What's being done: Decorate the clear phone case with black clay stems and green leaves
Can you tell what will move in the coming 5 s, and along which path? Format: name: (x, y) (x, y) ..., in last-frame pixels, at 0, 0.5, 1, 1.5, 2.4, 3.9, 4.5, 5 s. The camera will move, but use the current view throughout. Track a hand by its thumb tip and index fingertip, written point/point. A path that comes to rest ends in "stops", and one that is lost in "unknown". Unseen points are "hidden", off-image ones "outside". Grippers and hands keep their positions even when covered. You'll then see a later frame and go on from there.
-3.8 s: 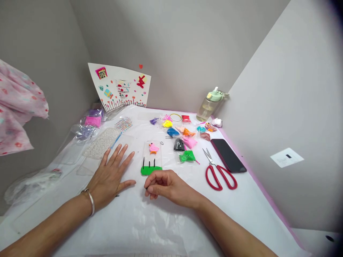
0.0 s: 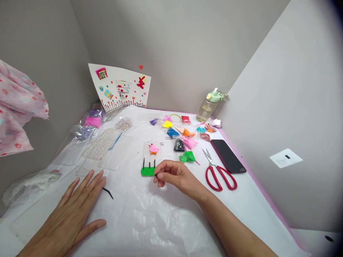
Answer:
thin black clay strip: (107, 191) (105, 198) (113, 195) (156, 169) hidden hidden hidden hidden
small black clay lump: (156, 176) (156, 177) (170, 157) (174, 154) stops
left hand: (104, 217)/(106, 183) (92, 212)/(103, 197) (109, 198)/(110, 200) (155, 165)/(157, 156) (163, 160)/(166, 156) (153, 153)/(163, 158) (152, 153)/(163, 158) (151, 152)/(159, 156)
right hand: (157, 176)/(156, 176) (156, 176)/(156, 176) (171, 155)/(168, 156) (175, 152)/(172, 153) stops

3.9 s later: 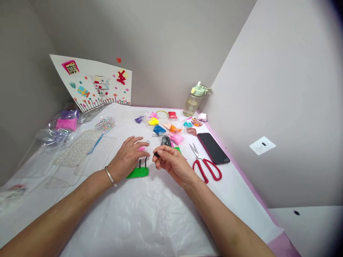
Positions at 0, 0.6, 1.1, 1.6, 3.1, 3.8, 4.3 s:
small black clay lump: (156, 155) (156, 155) (156, 155) (156, 155) (145, 166) (125, 146) hidden
bag of black clay: (166, 141) (166, 141) (166, 141) (166, 141) (166, 141) (166, 147) (152, 159)
left hand: (138, 153)/(149, 157) (136, 154)/(148, 157) (134, 152)/(144, 156) (133, 153)/(145, 157) (150, 169)/(149, 168) (128, 147)/(133, 144) (137, 155)/(140, 159)
right hand: (157, 150)/(155, 153) (157, 150)/(154, 153) (157, 150)/(155, 153) (157, 150)/(155, 153) (144, 161)/(150, 166) (163, 149)/(161, 146) (147, 163)/(148, 152)

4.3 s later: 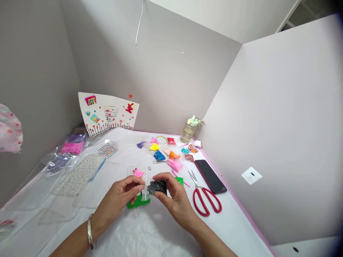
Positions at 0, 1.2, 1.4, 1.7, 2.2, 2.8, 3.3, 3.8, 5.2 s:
small black clay lump: hidden hidden hidden hidden (147, 189) (149, 195) hidden hidden hidden
bag of black clay: (158, 188) (157, 197) (156, 196) (150, 206) (143, 203) (158, 210) (160, 209) (153, 199) (155, 201)
left hand: (145, 184)/(146, 188) (148, 194)/(143, 202) (149, 196)/(143, 204) (147, 195)/(141, 204) (146, 191)/(153, 185) (149, 197)/(149, 197) (149, 201)/(157, 203) (146, 190)/(153, 185) (150, 192)/(147, 198)
right hand: (154, 192)/(155, 180) (159, 202)/(146, 187) (156, 203)/(143, 197) (158, 195)/(151, 202) (157, 195)/(151, 198) (159, 193)/(153, 196) (160, 192)/(153, 196) (152, 198)/(153, 180) (153, 193)/(154, 195)

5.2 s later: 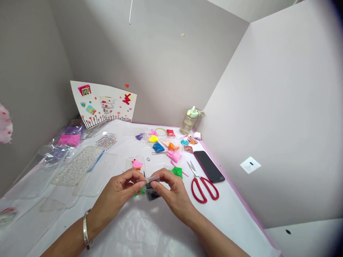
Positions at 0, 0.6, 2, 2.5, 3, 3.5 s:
bag of black clay: (153, 189) (153, 193) (149, 199) (158, 176) (192, 160) (192, 160)
left hand: (147, 181)/(145, 186) (148, 184)/(145, 190) (149, 184)/(147, 190) (144, 176)/(146, 176) (138, 171)/(141, 171) (133, 167)/(137, 167)
right hand: (151, 182)/(151, 184) (150, 183)/(150, 188) (152, 181)/(152, 187) (169, 162)/(167, 168) (207, 156)/(210, 153) (205, 163)/(209, 159)

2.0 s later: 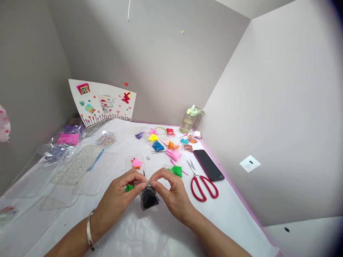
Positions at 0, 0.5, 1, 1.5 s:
bag of black clay: (149, 198) (157, 175) (191, 159) (191, 159)
left hand: (148, 182)/(146, 189) (143, 175)/(145, 175) (137, 170)/(140, 170) (133, 165)/(136, 166)
right hand: (151, 180)/(151, 186) (168, 161)/(166, 167) (207, 155)/(210, 152) (205, 162)/(209, 158)

